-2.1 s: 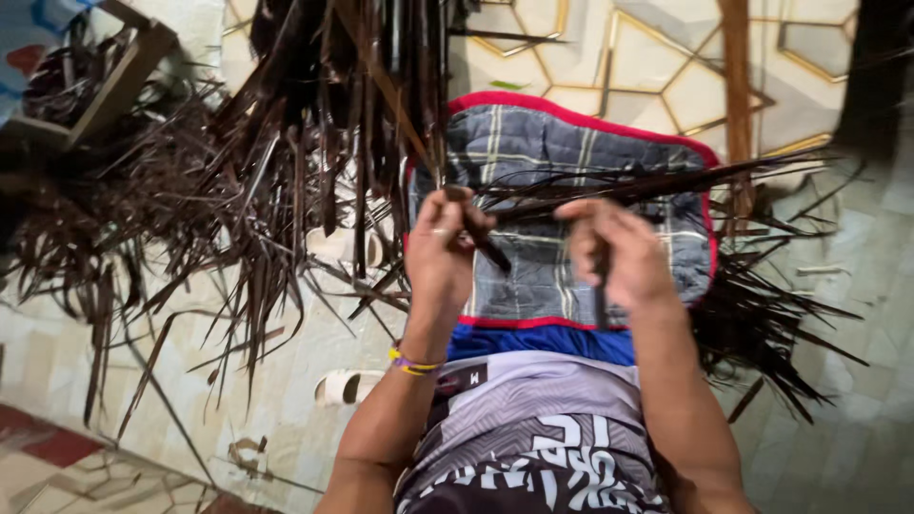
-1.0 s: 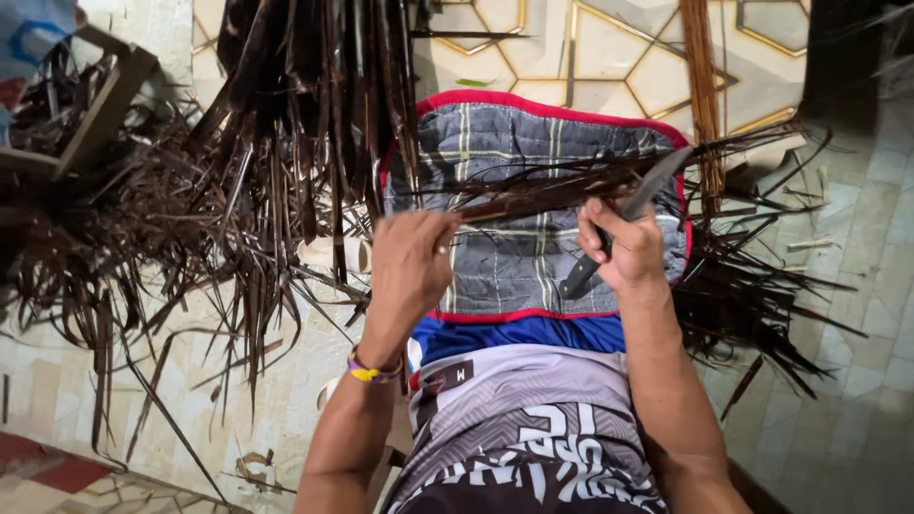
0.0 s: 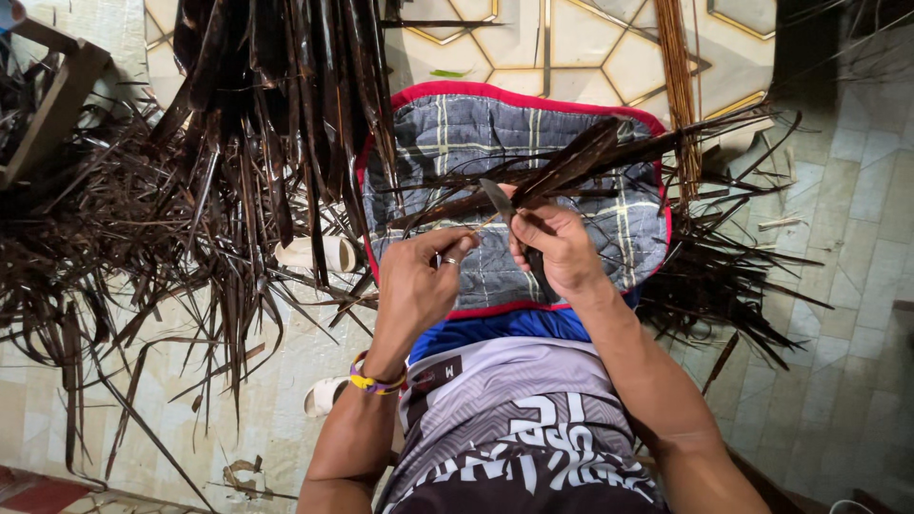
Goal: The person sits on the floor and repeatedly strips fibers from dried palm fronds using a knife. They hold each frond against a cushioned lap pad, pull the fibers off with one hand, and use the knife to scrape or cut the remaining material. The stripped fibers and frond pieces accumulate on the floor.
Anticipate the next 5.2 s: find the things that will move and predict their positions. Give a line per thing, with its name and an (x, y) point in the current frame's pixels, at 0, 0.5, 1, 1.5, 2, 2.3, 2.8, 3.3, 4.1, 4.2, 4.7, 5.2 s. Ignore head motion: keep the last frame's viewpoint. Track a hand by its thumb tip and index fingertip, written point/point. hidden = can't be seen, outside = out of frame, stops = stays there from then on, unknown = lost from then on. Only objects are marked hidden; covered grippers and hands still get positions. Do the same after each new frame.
black-handled knife: (518, 233) (585, 201) (526, 233) (548, 233) (540, 255) (531, 240) (579, 237) (572, 223) (559, 228) (581, 235) (525, 264) (541, 242)
palm leaflet with thin golden midrib: (528, 193) (502, 191) (477, 184) (518, 190) (498, 203) (519, 204) (486, 200) (505, 210) (516, 208) (499, 212) (524, 183) (516, 191)
left hand: (465, 242)/(478, 237) (399, 261)/(408, 251) (424, 239)/(436, 234) (442, 252)/(453, 247) (429, 254)/(438, 242) (452, 248)/(463, 246) (400, 263)/(410, 259) (414, 264)/(428, 260) (426, 268)/(438, 267) (415, 269)/(426, 264) (456, 244)/(466, 243) (434, 246)/(444, 248)
right hand: (511, 214)/(513, 219) (590, 167)/(586, 152) (527, 192)/(502, 175) (548, 199)/(532, 172) (518, 227)/(499, 185) (529, 217)/(515, 191) (578, 187)/(553, 158) (575, 194)/(556, 168) (558, 207)/(541, 180) (578, 189)/(560, 162) (509, 216)/(486, 192) (540, 201)/(515, 176)

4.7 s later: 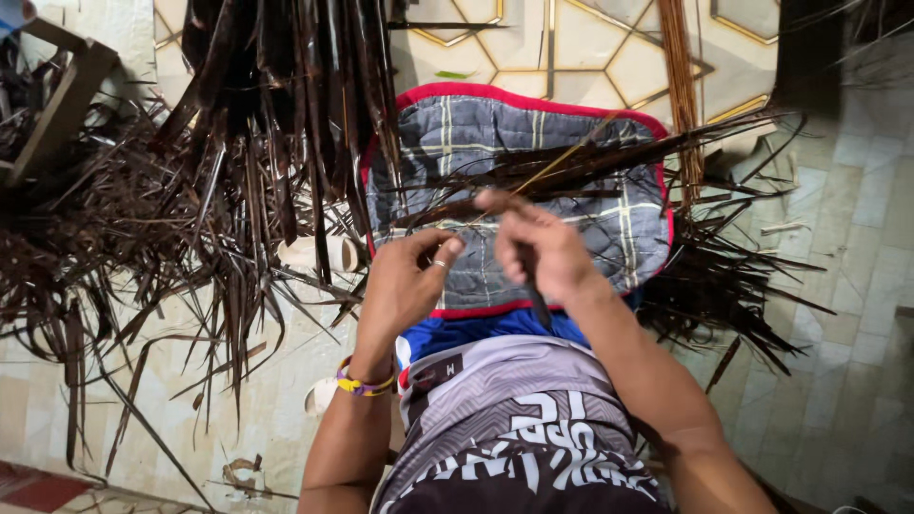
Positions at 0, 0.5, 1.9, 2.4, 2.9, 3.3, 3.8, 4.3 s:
black-handled knife: (526, 264) (542, 243) hidden (739, 182) (653, 263) (647, 272) (629, 273) (612, 273)
palm leaflet with thin golden midrib: (526, 184) (517, 192) (700, 141) hidden hidden hidden hidden hidden
bunch of dark palm leaf strips: (564, 168) (564, 168) (575, 167) (561, 177) (537, 185) (512, 95) (824, 233) hidden
left hand: (457, 244)/(467, 244) (435, 246)/(445, 248) (572, 219)/(576, 137) (531, 214)/(544, 170) (495, 215)/(507, 181) (427, 157)/(437, 127) (771, 278)/(842, 199) (407, 157)/(378, 128)
right hand: (510, 217)/(487, 192) (541, 202)/(516, 177) (712, 208)/(705, 215) (700, 173)/(716, 172) (625, 223)/(608, 229) (637, 232)/(624, 238) (630, 244)/(644, 255) (601, 227)/(607, 244)

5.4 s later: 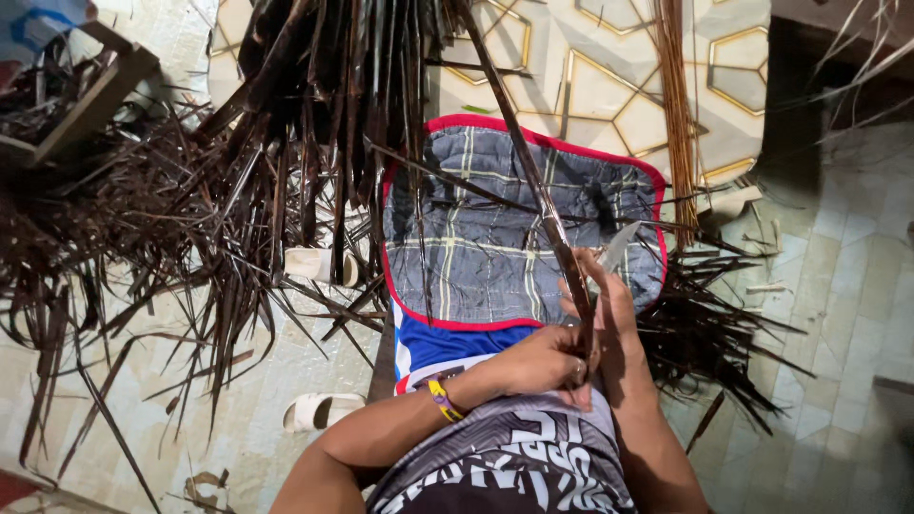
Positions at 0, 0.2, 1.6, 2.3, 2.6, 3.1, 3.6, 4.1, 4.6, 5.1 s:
black-handled knife: (603, 268) (608, 268) (559, 263) (549, 260) (548, 273) (521, 256) (538, 246) (523, 254) stops
long dark brown palm leaflet: (531, 171) (536, 163) (518, 142) (551, 160) (511, 170) (538, 152) (518, 137) (576, 155) (597, 154) (587, 147)
left hand: (585, 377)/(595, 370) (574, 367)/(575, 383) (490, 239)/(503, 241) (496, 258)/(504, 247) (514, 259)/(513, 246) (486, 235)/(505, 246) (474, 236)/(486, 233) (505, 250)/(511, 259) (511, 250)/(515, 260) (513, 257)/(514, 266)
right hand: (582, 252)/(568, 253) (598, 255)/(573, 254) (545, 267)/(539, 247) (551, 261)/(535, 260) (554, 272)/(535, 270) (530, 249)/(514, 273) (546, 240)/(525, 267) (535, 245)/(519, 276) (542, 250)/(522, 286) (533, 252)/(518, 275)

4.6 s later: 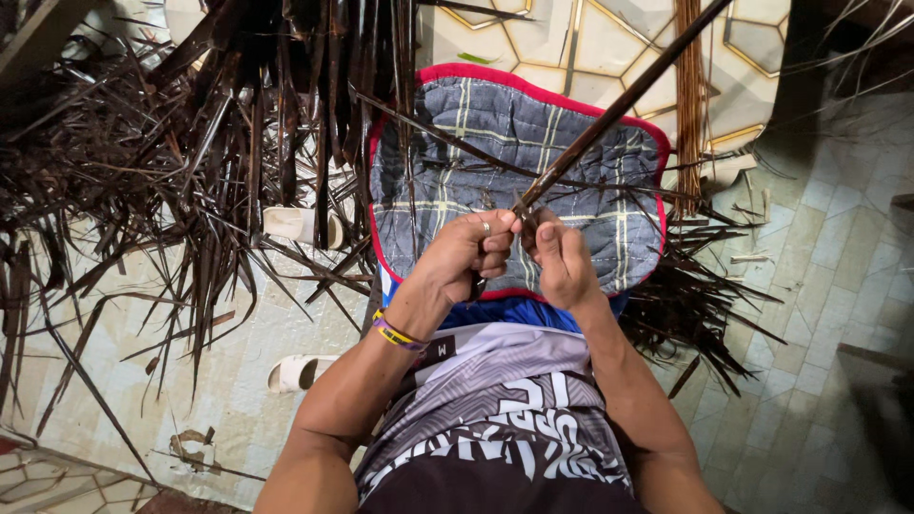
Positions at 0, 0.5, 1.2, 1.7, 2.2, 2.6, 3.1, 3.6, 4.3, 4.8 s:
black-handled knife: (528, 218) (524, 216) (513, 235) (521, 240) (518, 236) (529, 224) (544, 212) (526, 214) (554, 204) (565, 209)
long dark brown palm leaflet: (611, 114) (601, 106) (608, 128) (582, 105) (573, 101) (592, 110) (582, 118) (575, 141) (546, 173) (509, 199)
left hand: (512, 217)/(516, 228) (514, 225)/(515, 234) (494, 227)/(492, 249) (494, 221)/(511, 236) (489, 224)/(504, 210) (496, 244)/(512, 223) (444, 251)/(466, 233) (506, 189)/(509, 184) (515, 192)/(504, 154) (478, 216)/(481, 217)
right hand: (546, 219)/(523, 255) (535, 220)/(518, 244) (517, 237)/(520, 220) (517, 241)/(525, 233) (518, 239)/(525, 231) (529, 223)/(533, 220) (541, 192)/(538, 167) (524, 195)/(531, 176) (563, 185)/(569, 171) (572, 188)/(575, 180)

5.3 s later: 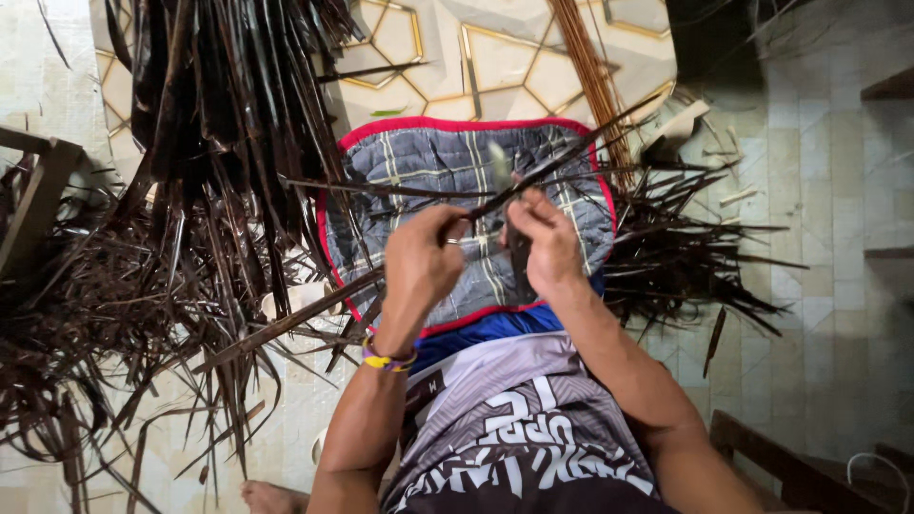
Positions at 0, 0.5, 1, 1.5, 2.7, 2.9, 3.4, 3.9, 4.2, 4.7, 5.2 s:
black-handled knife: (511, 221) (567, 239) (586, 224) (552, 249) (509, 258) (491, 266) (484, 270) (487, 271) (484, 266) (475, 266) (577, 230)
long dark brown palm leaflet: (457, 221) (401, 215) (471, 213) (484, 204) (464, 151) (493, 140) (498, 140) (496, 159) (499, 152) (495, 154) (644, 119)
gray plaid lap pad with red trim: (466, 226) (466, 226) (466, 226) (466, 226) (466, 226) (466, 226) (466, 226) (468, 210) (463, 213) (441, 226) (438, 224)
left hand: (464, 230)/(471, 220) (393, 232)/(397, 218) (441, 260)/(429, 228) (440, 260)/(438, 206) (458, 236)/(457, 220) (473, 247)/(470, 227) (460, 254)/(463, 251) (340, 297)/(341, 295) (331, 301)/(328, 301) (326, 288)/(324, 278) (525, 243)/(521, 232)
right hand: (510, 204)/(515, 197) (587, 179)/(569, 171) (599, 157)/(602, 173) (531, 203)/(527, 196) (505, 202)/(484, 208) (472, 242)/(462, 211) (468, 250)/(465, 248) (467, 250)/(454, 233) (467, 248)/(457, 235) (456, 250)/(453, 240) (565, 204)/(557, 178)

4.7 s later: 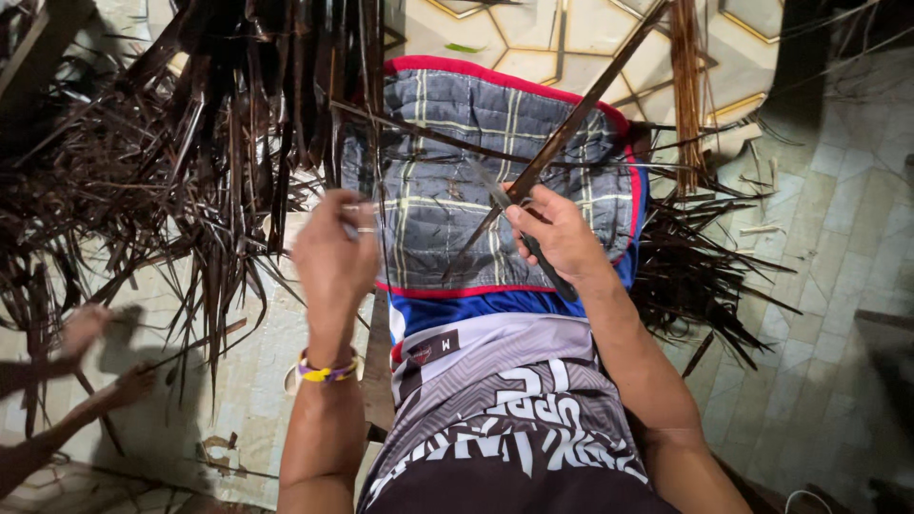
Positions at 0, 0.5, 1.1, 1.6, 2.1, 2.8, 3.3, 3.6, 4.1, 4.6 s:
black-handled knife: (523, 228) (640, 216) (662, 220) (561, 203) (540, 216) (563, 193) (584, 186) (576, 193) (595, 188) (689, 199)
long dark brown palm leaflet: (578, 114) (748, 115) (759, 107) (638, 97) (622, 105) (606, 116) (548, 155) (494, 159) (472, 163) (375, 116)
gray plaid lap pad with red trim: (493, 178) (483, 178) (502, 182) (509, 188) stops
left hand: (367, 214)/(364, 203) (574, 218)/(570, 205) (626, 235)/(624, 228) (533, 196)/(539, 194) (522, 189)/(526, 203) (468, 182)/(460, 159) (487, 192)/(499, 183) (426, 180)/(435, 169) (461, 176)/(469, 167) (376, 127)/(378, 114)
right hand: (508, 208)/(505, 196) (637, 186)/(634, 157) (664, 182)/(660, 150) (552, 186)/(550, 164) (527, 208)/(530, 197) (555, 175)/(563, 146) (582, 164)/(590, 138) (572, 167)/(584, 141) (601, 160)/(608, 151) (725, 172)/(719, 161)

